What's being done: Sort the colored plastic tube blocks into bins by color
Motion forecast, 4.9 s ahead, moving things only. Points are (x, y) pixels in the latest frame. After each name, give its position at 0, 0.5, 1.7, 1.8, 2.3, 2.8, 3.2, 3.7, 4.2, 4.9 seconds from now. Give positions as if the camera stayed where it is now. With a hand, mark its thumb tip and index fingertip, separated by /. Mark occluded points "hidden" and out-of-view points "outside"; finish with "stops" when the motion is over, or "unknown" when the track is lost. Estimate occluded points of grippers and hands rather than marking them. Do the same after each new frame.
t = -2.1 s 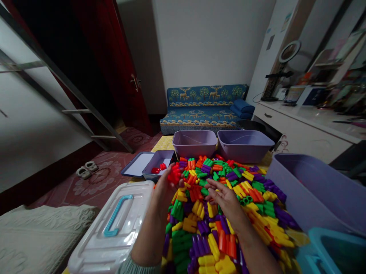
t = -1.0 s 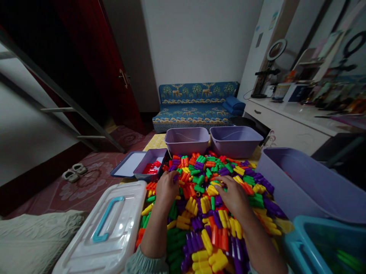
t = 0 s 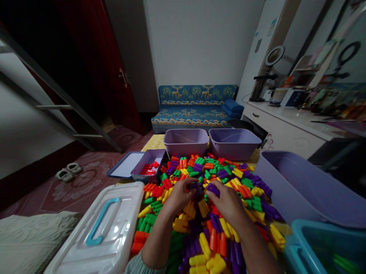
purple tube blocks: (205, 188) (204, 186) (228, 137) (231, 137) hidden hidden hidden hidden hidden hidden
left hand: (194, 190)/(199, 181) (201, 187)/(202, 179) (214, 137)/(211, 132) (211, 140)/(207, 134) (194, 184)/(194, 174) (196, 190)/(198, 179) (194, 188)/(194, 177) (193, 189)/(198, 177) (196, 190)/(198, 183) (199, 190)/(198, 183)
right hand: (209, 191)/(209, 186) (202, 188)/(202, 179) (231, 136)/(230, 136) (236, 135)/(234, 135) (226, 160)/(226, 160) (215, 168)/(215, 164) (222, 183)/(216, 173) (218, 187)/(213, 177) (205, 193)/(203, 179) (204, 191)/(205, 186)

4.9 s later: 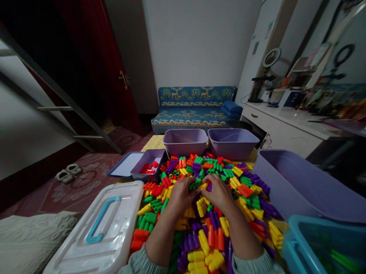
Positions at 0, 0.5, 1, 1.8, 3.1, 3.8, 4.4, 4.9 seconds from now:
orange tube blocks: hidden hidden (190, 165) (203, 177) (203, 177) hidden hidden hidden
left hand: (198, 189)/(197, 181) (181, 178)/(181, 172) (190, 168)/(193, 163) (198, 174)/(201, 172) (199, 177)/(201, 181) (197, 176)/(197, 175) (198, 182)/(200, 178) (189, 194)/(198, 179)
right hand: (203, 189)/(204, 184) (201, 185)/(205, 185) (202, 185)/(205, 184) (205, 174)/(204, 176) (202, 180)/(203, 175) (224, 173)/(223, 167) (211, 185)/(207, 177) (213, 183)/(210, 180)

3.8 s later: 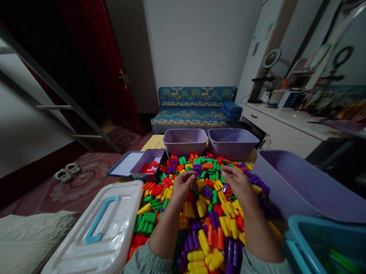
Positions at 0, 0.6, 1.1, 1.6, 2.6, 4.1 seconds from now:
yellow tube block: hidden (199, 185) (196, 186) (197, 186) (193, 176) (203, 172)
left hand: (197, 175)/(197, 174) (197, 182)/(200, 177) (189, 193)/(198, 178) (196, 191)/(200, 180) (193, 180)/(190, 184) (202, 183)/(205, 173)
right hand: (224, 172)/(223, 167) (211, 185)/(207, 176) (212, 183)/(209, 180) (209, 182)/(207, 179) (278, 198)/(274, 180) (204, 176)/(210, 169)

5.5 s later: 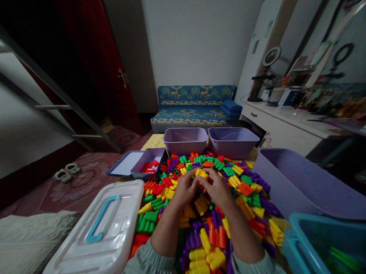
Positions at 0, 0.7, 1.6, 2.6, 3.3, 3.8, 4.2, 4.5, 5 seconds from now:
yellow tube block: (201, 174) (200, 174) (197, 168) (207, 146) (178, 136) hidden hidden hidden hidden
left hand: (200, 177)/(202, 170) (199, 177)/(199, 173) (198, 166)/(197, 163) (205, 146)/(206, 143) (177, 135)/(177, 132) (183, 134)/(174, 124) (192, 161)/(191, 153) (192, 179)/(195, 172) (195, 173)/(198, 162)
right hand: (199, 177)/(200, 172) (199, 176)/(198, 173) (223, 146)/(222, 138) (226, 153)/(223, 145) (199, 153)/(192, 144) (201, 155)/(193, 144) (209, 157)/(207, 152) (210, 189)/(206, 179) (209, 190)/(207, 184)

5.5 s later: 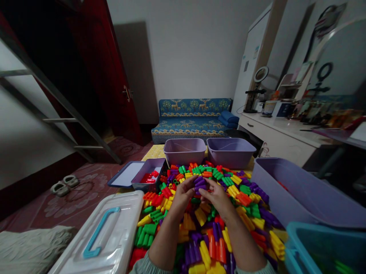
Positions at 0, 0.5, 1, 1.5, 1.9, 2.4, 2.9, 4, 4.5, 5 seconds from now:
purple tube blocks: (200, 185) (201, 183) (218, 141) hidden hidden hidden hidden hidden hidden hidden
orange tube blocks: hidden hidden hidden hidden hidden hidden hidden (203, 195) (199, 184) (197, 186)
left hand: (200, 189)/(199, 177) (199, 187)/(199, 176) (195, 184)/(194, 179) (194, 184)/(193, 178) (205, 196)/(202, 183) (207, 235)/(209, 197) (192, 206)/(199, 203) (188, 199)/(197, 191) (191, 184)/(190, 183) (193, 185)/(190, 183)
right hand: (199, 189)/(201, 179) (198, 187)/(203, 183) (222, 137)/(221, 140) (219, 172)/(218, 171) (230, 185)/(230, 179) (223, 187)/(227, 181) (201, 192)/(200, 178) (203, 199)/(202, 196) (201, 187)/(202, 183) (197, 187)/(198, 178)

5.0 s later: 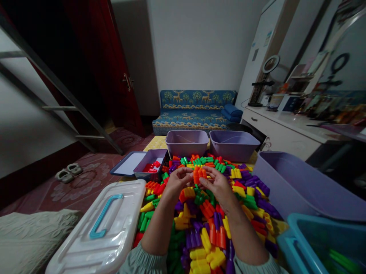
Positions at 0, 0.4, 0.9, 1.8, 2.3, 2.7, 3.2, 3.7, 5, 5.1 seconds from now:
orange tube blocks: (200, 176) (208, 176) (311, 199) hidden hidden hidden hidden hidden hidden hidden
orange tube blocks: hidden hidden hidden (188, 180) (197, 178) (198, 175) (198, 177) (200, 178) (295, 188) (295, 188)
left hand: (196, 175)/(192, 173) (199, 177)/(197, 178) (183, 183)/(185, 180) (188, 180)/(190, 179) (187, 168)/(193, 176) (188, 167)/(197, 174) (201, 181)/(201, 176) (201, 179)/(198, 173) (194, 182)/(194, 178) (195, 183)/(194, 179)
right hand: (200, 177)/(201, 169) (205, 182)/(207, 173) (260, 163)/(254, 162) (211, 204)/(206, 190) (203, 175)/(206, 173) (201, 178)/(204, 170) (198, 183)/(198, 171) (199, 183)/(197, 171) (200, 185)/(199, 177) (199, 191)/(197, 180)

